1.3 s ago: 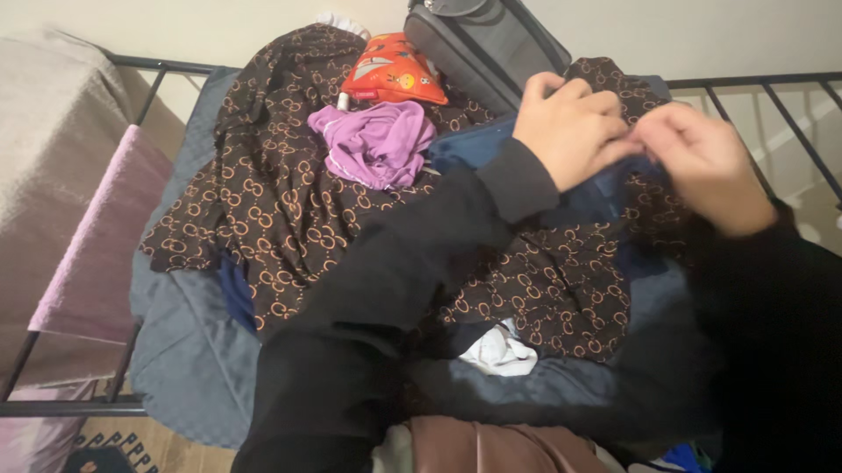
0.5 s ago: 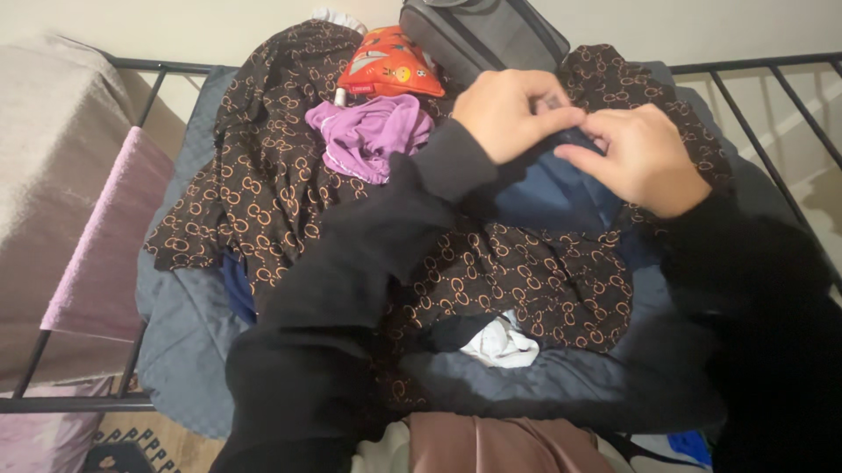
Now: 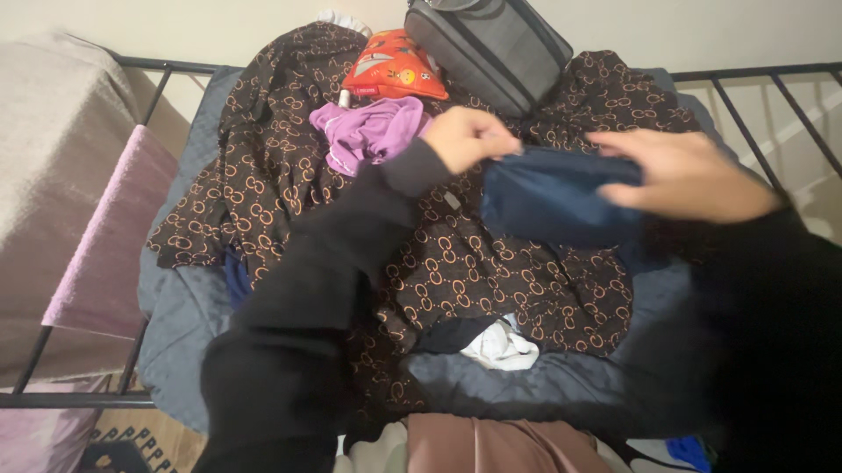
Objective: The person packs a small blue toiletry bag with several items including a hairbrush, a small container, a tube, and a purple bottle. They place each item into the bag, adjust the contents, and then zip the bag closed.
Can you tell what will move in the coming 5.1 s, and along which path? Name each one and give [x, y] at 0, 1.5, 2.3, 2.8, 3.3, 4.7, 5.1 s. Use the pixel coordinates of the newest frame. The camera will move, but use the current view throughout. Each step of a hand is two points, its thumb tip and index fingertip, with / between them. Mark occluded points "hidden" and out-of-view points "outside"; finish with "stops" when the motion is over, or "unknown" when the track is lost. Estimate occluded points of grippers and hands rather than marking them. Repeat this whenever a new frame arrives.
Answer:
navy blue toiletry bag: [563, 197] [562, 273] [607, 177] [593, 142] [583, 156] [566, 171] [567, 180]
left hand: [514, 148]/[510, 150] [524, 198]/[496, 211] [557, 120]/[555, 105] [528, 206]/[550, 118] [489, 170]/[541, 138] [496, 155]/[527, 117] [501, 162]/[536, 140]
right hand: [598, 195]/[587, 140] [598, 248]/[589, 237] [696, 114]/[700, 110] [653, 108]/[637, 111] [598, 190]/[609, 132] [588, 185]/[580, 167] [590, 190]/[590, 178]

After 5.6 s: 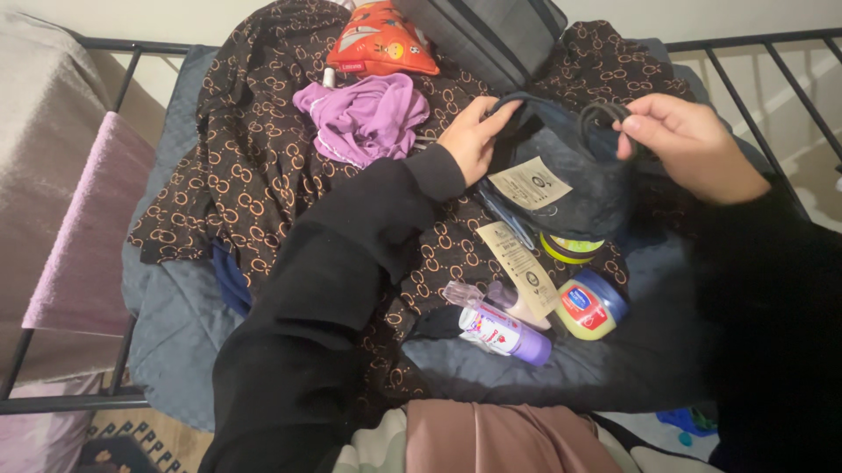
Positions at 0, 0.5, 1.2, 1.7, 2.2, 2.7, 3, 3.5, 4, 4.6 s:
navy blue toiletry bag: [563, 164] [555, 163] [556, 158] [557, 162] [558, 183] [553, 184] [558, 175] [544, 169] [560, 151] [563, 155]
beige printed paper card: [518, 265] [518, 265] [518, 265] [534, 261] [556, 170] [525, 143] [558, 147] [534, 134] [554, 135] [557, 140]
beige printed paper card: [529, 184] [529, 184] [546, 246] [547, 259] [561, 161] [529, 141] [561, 142] [537, 129] [557, 131] [559, 137]
black hair tie: [604, 131] [561, 150] [547, 196] [538, 227] [604, 149] [549, 140] [610, 123] [536, 180] stops
left hand: [482, 143]/[519, 101] [482, 142]/[519, 100] [488, 144]/[519, 98] [486, 145]/[518, 99] [488, 144]/[518, 97] [526, 137]/[517, 116] [524, 127]/[512, 115] [524, 121]/[513, 108] [517, 117]/[511, 105] [520, 127]/[512, 110]
right hand: [625, 127]/[615, 135] [575, 179]/[566, 142] [545, 235]/[535, 214] [548, 252]/[564, 247] [571, 170]/[580, 147] [549, 165]/[550, 140] [577, 129]/[577, 111] [563, 182]/[558, 163] [540, 235]/[540, 211] [546, 249]/[545, 222]

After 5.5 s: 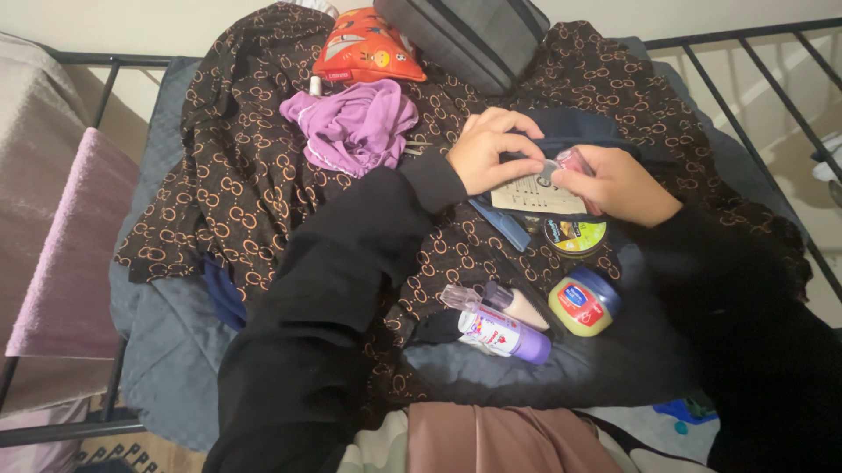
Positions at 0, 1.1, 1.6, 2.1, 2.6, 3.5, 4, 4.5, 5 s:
navy blue toiletry bag: [566, 147] [544, 177] [538, 156] stops
grey zippered toiletry case: [463, 37] [463, 37] [475, 7] [462, 13] [474, 20] [492, 22] [492, 23] [484, 12] [471, 40]
small black case with red zipper: hidden hidden hidden hidden hidden hidden hidden [468, 22] [499, 124]
dark pink lip gloss tube: [579, 171] [538, 271] stops
left hand: [537, 172]/[539, 162] [525, 156]/[524, 147] outside outside outside outside [427, 4]/outside [441, 39]/outside [493, 159]/[506, 92]
right hand: [564, 178]/[569, 185] [560, 158]/[553, 143] [548, 76]/[542, 79] outside [527, 49]/[535, 68] [537, 68]/[539, 20] [526, 75]/[514, 20] [509, 72]/[504, 13] [515, 135]/[520, 100]

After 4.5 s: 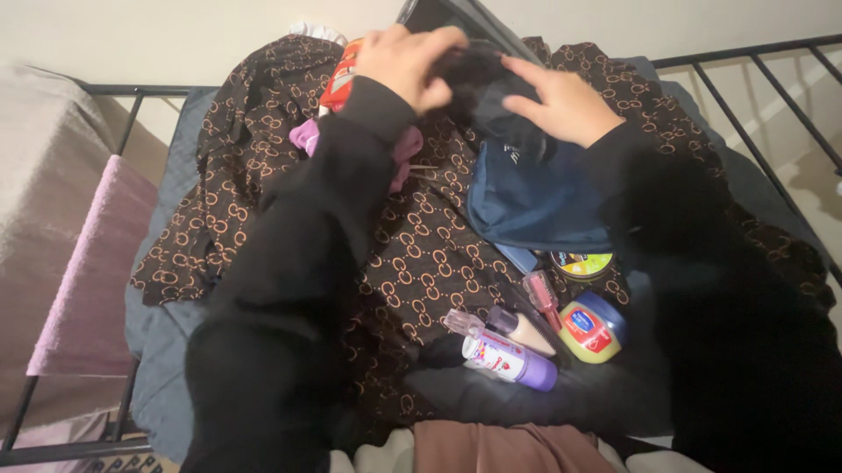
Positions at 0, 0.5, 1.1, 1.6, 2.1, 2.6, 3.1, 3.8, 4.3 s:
grey zippered toiletry case: [480, 59] [465, 90] stops
small black case with red zipper: [467, 66] [498, 167] [500, 216] [499, 228] [493, 232] [493, 231] [496, 228] [488, 235] [488, 225]
left hand: [440, 81]/[458, 43] [493, 202]/[504, 139] [499, 241]/[510, 202] [476, 245]/[514, 212] [475, 249]/[498, 211] [467, 248]/[499, 213] [481, 245]/[492, 208] [479, 258]/[496, 219] [485, 248]/[497, 206]
right hand: [510, 111]/[503, 55] [516, 176]/[520, 140] [528, 212]/[536, 207] [540, 230]/[518, 226] [518, 234]/[515, 229] [507, 237]/[515, 228] [523, 225]/[516, 218] [508, 240]/[505, 219] [502, 227]/[501, 214]

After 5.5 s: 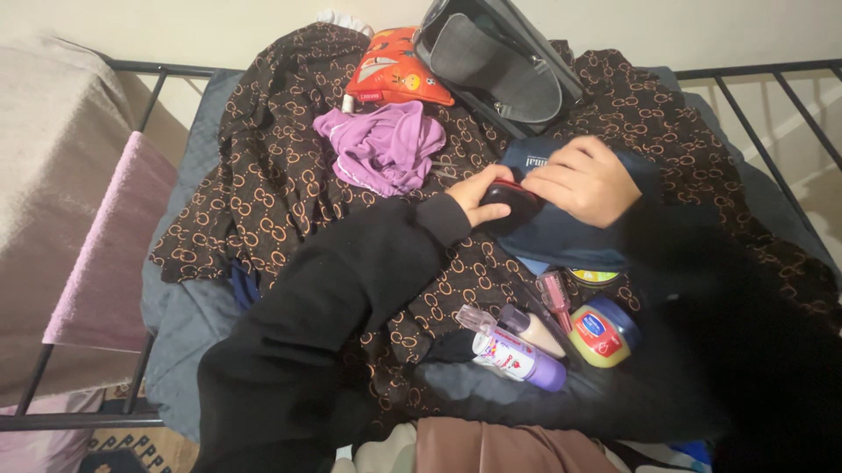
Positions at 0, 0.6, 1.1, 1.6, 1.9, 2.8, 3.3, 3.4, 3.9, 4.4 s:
grey zippered toiletry case: [497, 63] [497, 63] [477, 53] [510, 50] [519, 53] [501, 45] [500, 53] [501, 54] [495, 41] [538, 46]
small black case with red zipper: [510, 202] [504, 174] [470, 139] [469, 23] hidden hidden hidden hidden hidden hidden
left hand: [508, 210]/[509, 177] [506, 190]/[500, 154] [487, 150]/[472, 124] [481, 40]/[461, 9] [486, 39]/[481, 9] [513, 88]/[516, 57] [484, 70]/[489, 54] [480, 69]/[485, 42] outside [514, 44]/[517, 20]
right hand: [536, 195]/[523, 184] [517, 151]/[522, 140] [510, 80]/[510, 24] [552, 107]/[550, 103] [548, 111]/[543, 105] [539, 79]/[533, 79] [545, 101]/[561, 51] [551, 99]/[562, 59] [565, 91]/[569, 82] [625, 175]/[633, 132]

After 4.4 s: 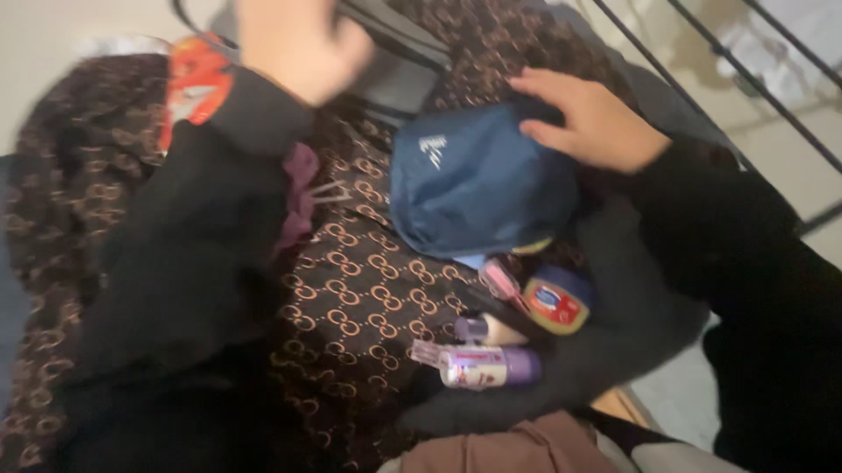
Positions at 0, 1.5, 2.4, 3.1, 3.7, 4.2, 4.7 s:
navy blue toiletry bag: [484, 181] [516, 189] [518, 156] [506, 156] [512, 166] [500, 170] [495, 159]
Vaseline jar with blue lid: [558, 300] [594, 195] [510, 176] stops
round dark jar with lime-green lid: [531, 247] hidden [541, 249] [581, 177] [491, 132] [491, 132] hidden
beige foundation bottle with dark cap: [491, 330] [491, 330] [491, 330] [491, 330] [491, 330] [491, 330] [528, 331]
clear pale pink lip gloss tube: [433, 352] [433, 352] [433, 352] [433, 352] [433, 352] [433, 352] [482, 351]
dark pink lip gloss tube: [504, 284] [504, 284] [504, 284] [504, 284] [553, 280] [532, 189] [513, 231]
left hand: [346, 30]/outside [507, 170]/[491, 148] [443, 133]/[493, 79] [442, 129]/[494, 83] [454, 140]/[501, 94] [434, 172]/[481, 123] [457, 351]/[477, 316]
right hand: [517, 139]/[509, 89] [581, 226]/[599, 160] [557, 239]/[608, 232] [577, 196]/[583, 167] [530, 270]/[572, 260] [522, 191]/[500, 170] [517, 235]/[472, 221]

